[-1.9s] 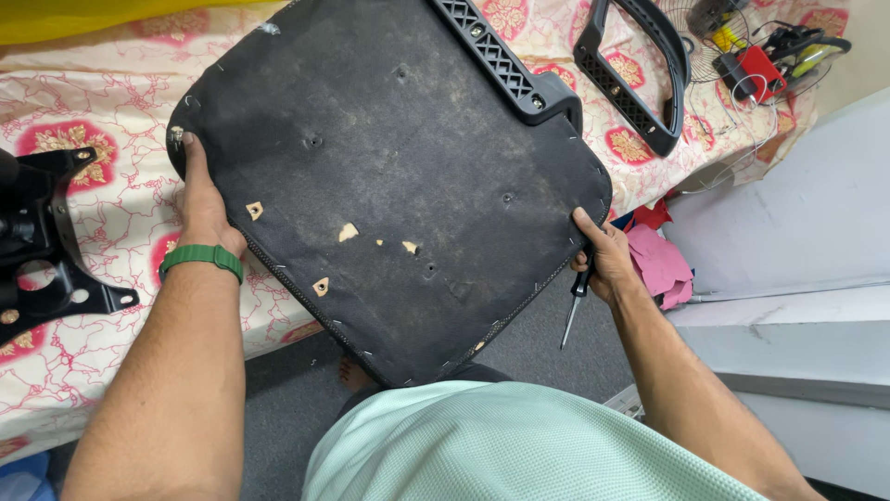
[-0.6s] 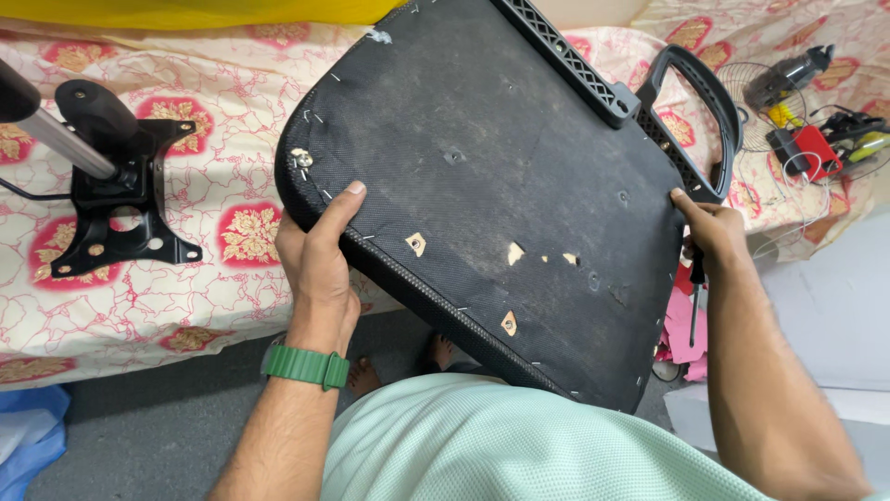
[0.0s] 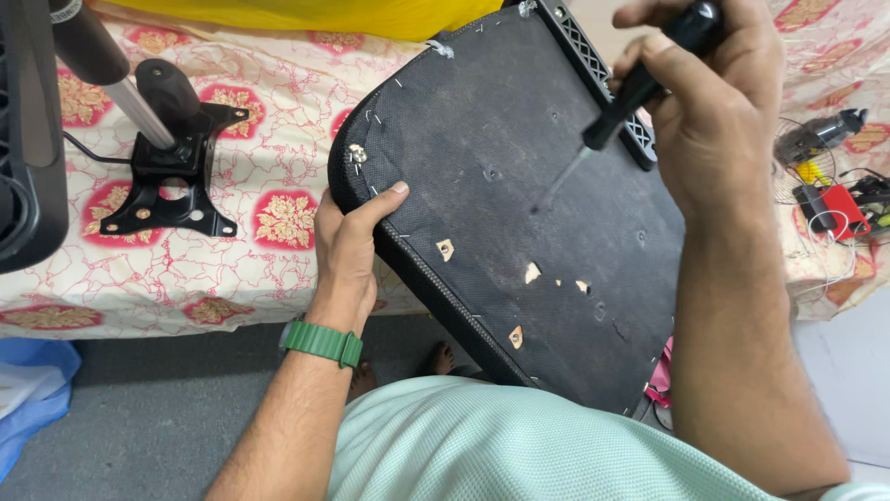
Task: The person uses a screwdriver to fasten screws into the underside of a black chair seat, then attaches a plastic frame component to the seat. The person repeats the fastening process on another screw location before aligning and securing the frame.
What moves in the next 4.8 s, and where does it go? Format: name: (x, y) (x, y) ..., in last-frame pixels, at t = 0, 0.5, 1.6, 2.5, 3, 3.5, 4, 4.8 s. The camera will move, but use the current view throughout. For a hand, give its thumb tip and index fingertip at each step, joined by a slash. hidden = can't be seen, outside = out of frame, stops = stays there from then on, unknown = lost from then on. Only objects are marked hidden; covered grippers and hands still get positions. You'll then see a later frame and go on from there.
black chair seat with attached armrest: (526, 209) (516, 230) (519, 218) stops
black-handled screwdriver: (619, 111) (431, 89) (335, 123) (338, 119) (351, 123) (351, 141) (348, 133) (350, 133)
small metal screw: (357, 153) (357, 153) (323, 195) (326, 197) (329, 200) (334, 203) (328, 206) (326, 206)
left hand: (400, 189)/(380, 166) (361, 187)/(321, 160) (380, 199)/(325, 143) (375, 198)/(328, 148) (350, 200)/(332, 155) (361, 208)/(331, 154) stops
right hand: (657, 41)/(672, 3) (431, 38)/outside (306, 98)/outside (357, 90)/outside (372, 86)/(359, 14) (357, 101)/(346, 43) (369, 96)/(345, 27) (356, 105)/(341, 25)

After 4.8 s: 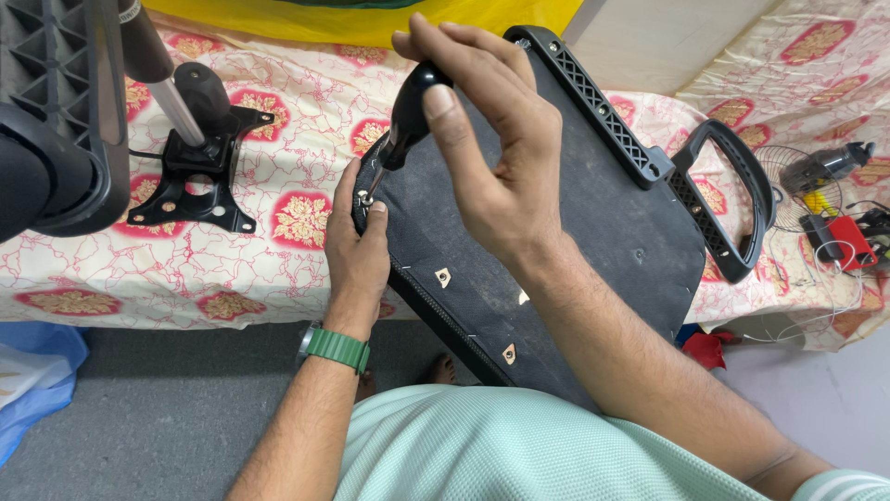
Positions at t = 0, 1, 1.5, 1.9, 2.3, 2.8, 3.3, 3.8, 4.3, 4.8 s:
black-handled screwdriver: (403, 131) (397, 133) (394, 150) (394, 140) (400, 131) (395, 149) (402, 135) (398, 146) (413, 129) (432, 119)
left hand: (382, 209)/(356, 160) (382, 209)/(355, 161) (383, 208)/(356, 159) (382, 208)/(356, 161) (383, 208)/(355, 161) (383, 206)/(355, 160) (382, 207)/(356, 159) (382, 207)/(354, 161) (380, 207)/(356, 187) (385, 206)/(357, 186)
right hand: (411, 107)/(406, 38) (426, 108)/(405, 49) (402, 116)/(404, 59) (411, 117)/(409, 47) (422, 99)/(419, 40) (412, 115)/(408, 58) (427, 109)/(419, 46) (420, 110)/(417, 50) (432, 106)/(433, 37) (475, 87)/(498, 8)

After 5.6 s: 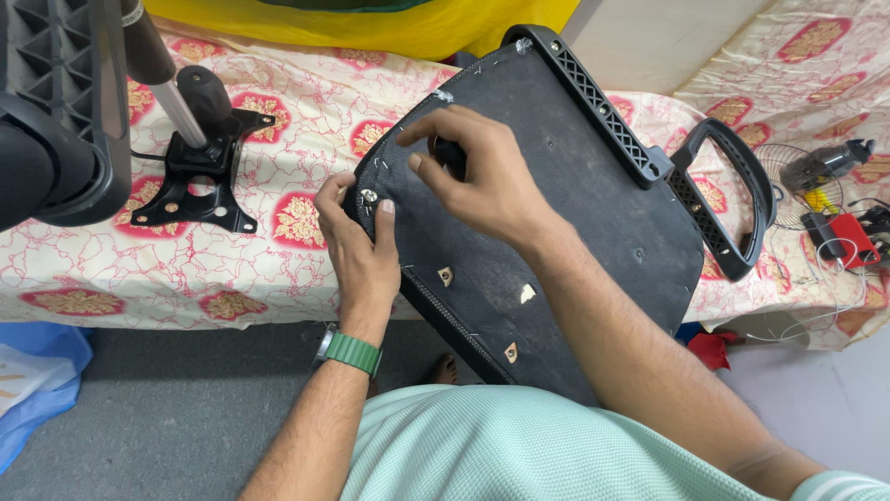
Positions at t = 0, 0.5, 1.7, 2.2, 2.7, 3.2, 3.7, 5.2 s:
black-handled screwdriver: (446, 156) (408, 190) (385, 193) (393, 189) (455, 222) (393, 183) (461, 223) (392, 182)
left hand: (389, 205)/(356, 193) (385, 213)/(308, 171) (379, 210)/(309, 172) (384, 213)/(311, 172) stops
right hand: (419, 161)/(407, 140) (366, 206)/(391, 200) (371, 206)/(366, 185) (362, 198)/(382, 187) (369, 206)/(359, 185) (365, 200)/(378, 183) (361, 204)/(369, 186) (359, 195)/(386, 188)

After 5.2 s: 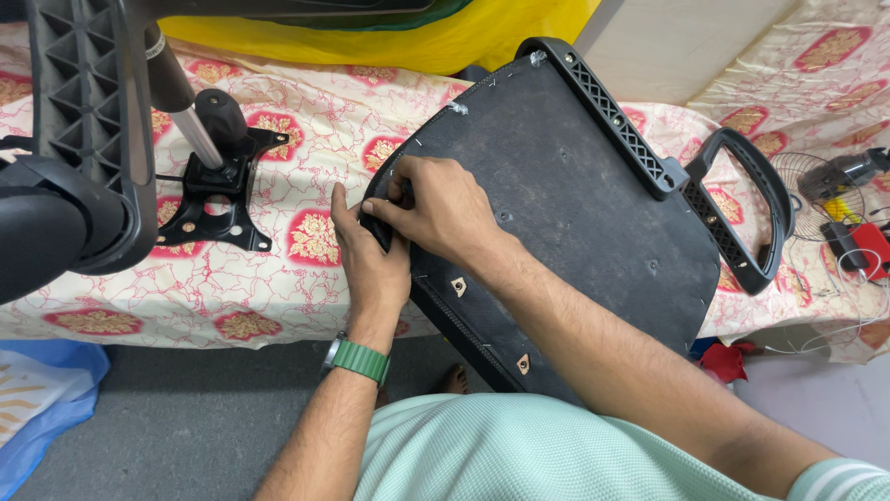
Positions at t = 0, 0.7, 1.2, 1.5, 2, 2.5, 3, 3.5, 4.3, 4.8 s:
black chair seat with attached armrest: (542, 235) (546, 239) (548, 239) (550, 240) (549, 240) (551, 237) (560, 239) (557, 240) (549, 237) (547, 242)
black-handled screwdriver: (407, 196) (406, 195) (473, 235) (403, 199) (398, 203) (403, 192) (409, 191) (463, 182) (483, 141) (453, 155)
left hand: (402, 225)/(335, 189) (408, 225)/(341, 187) (406, 231)/(338, 189) (407, 226)/(339, 188) (407, 230)/(353, 190) (405, 224)/(377, 197) (398, 222)/(382, 199) (395, 214)/(396, 202) (412, 223)/(389, 200) (404, 224)/(389, 201)
right hand: (375, 209)/(401, 202) (379, 206)/(397, 198) (383, 221)/(385, 207) (381, 210)/(391, 195) (398, 219)/(379, 197) (388, 212)/(384, 182) (384, 205)/(379, 182) (426, 151)/(418, 115) (484, 119)/(507, 74) (455, 140)/(477, 93)

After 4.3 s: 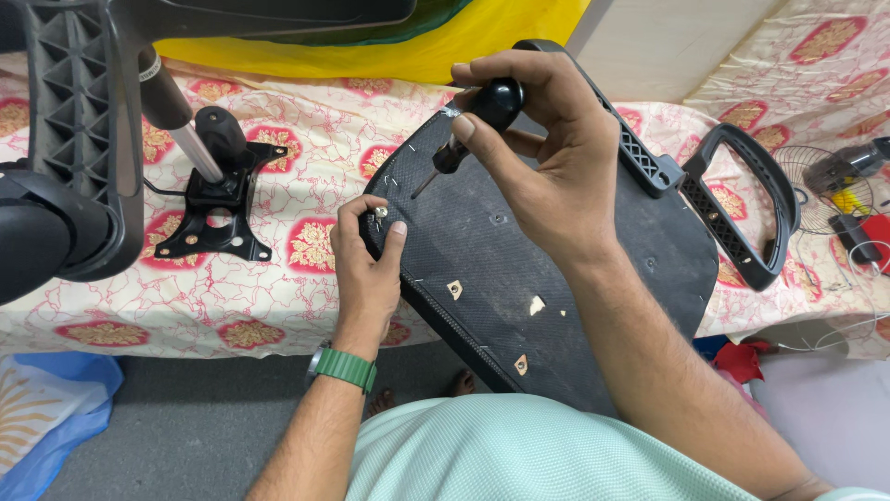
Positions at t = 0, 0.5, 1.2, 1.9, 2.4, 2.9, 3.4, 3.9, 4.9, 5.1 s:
black-handled screwdriver: (459, 143) (429, 158) (425, 157) (406, 158) (414, 159) (420, 161) (506, 137) (482, 238) (470, 240) (474, 245)
left hand: (403, 227)/(380, 205) (395, 228)/(381, 206) (397, 226)/(387, 209) (392, 227)/(388, 210) (394, 227)/(391, 209) (397, 229)/(392, 201) (398, 235)/(396, 215) (399, 239)/(389, 213) (397, 240)/(378, 208) (404, 242)/(380, 206)
right hand: (459, 122)/(479, 77) (432, 143)/(450, 98) (422, 159)/(430, 88) (411, 156)/(407, 86) (410, 138)/(408, 75) (433, 143)/(413, 74) (485, 116)/(471, 27) (377, 229)/(409, 219) (382, 234)/(383, 215) (375, 229)/(392, 217)

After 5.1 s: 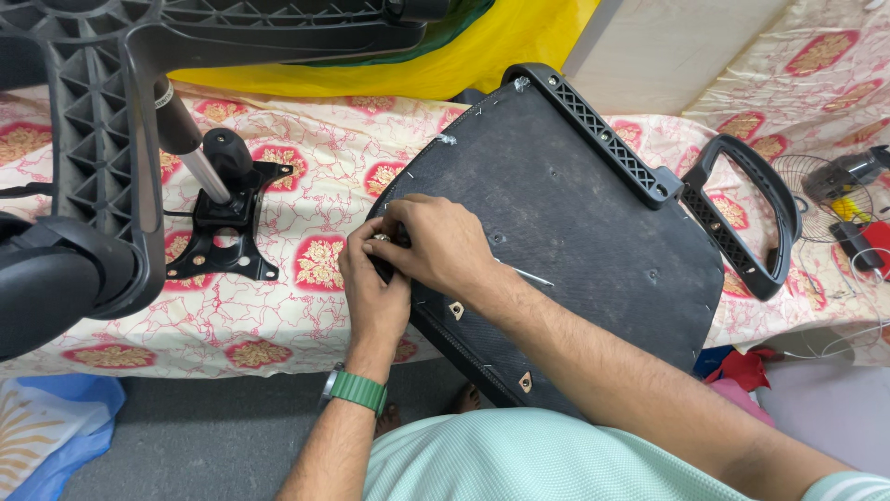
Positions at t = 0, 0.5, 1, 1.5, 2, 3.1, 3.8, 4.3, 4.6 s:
black chair seat with attached armrest: (544, 255) (543, 253) (536, 254) (517, 234) (505, 218) (503, 210) (576, 172) (572, 178) (567, 187)
black-handled screwdriver: (473, 257) (472, 248) (693, 232) (674, 350) (681, 351) (731, 312) (670, 260) (706, 231) (699, 238)
small metal screw: (381, 238) (387, 234) (579, 269) (697, 291) (667, 281) (693, 255) (642, 218) hidden hidden
left hand: (403, 256)/(378, 221) (408, 256)/(378, 222) (376, 236)/(365, 245) (360, 169)/(356, 174) (362, 156)/(351, 170) (472, 222)/(457, 200) (636, 179)/(635, 159) (641, 193)/(638, 176) (652, 201)/(646, 180)
right hand: (374, 245)/(391, 232) (394, 233)/(391, 218) (669, 205)/(680, 214) (711, 282)/(693, 292) (675, 281)/(666, 293) (703, 250)/(695, 259) (647, 222)/(645, 220) (686, 229)/(696, 232) (680, 249)/(694, 248)

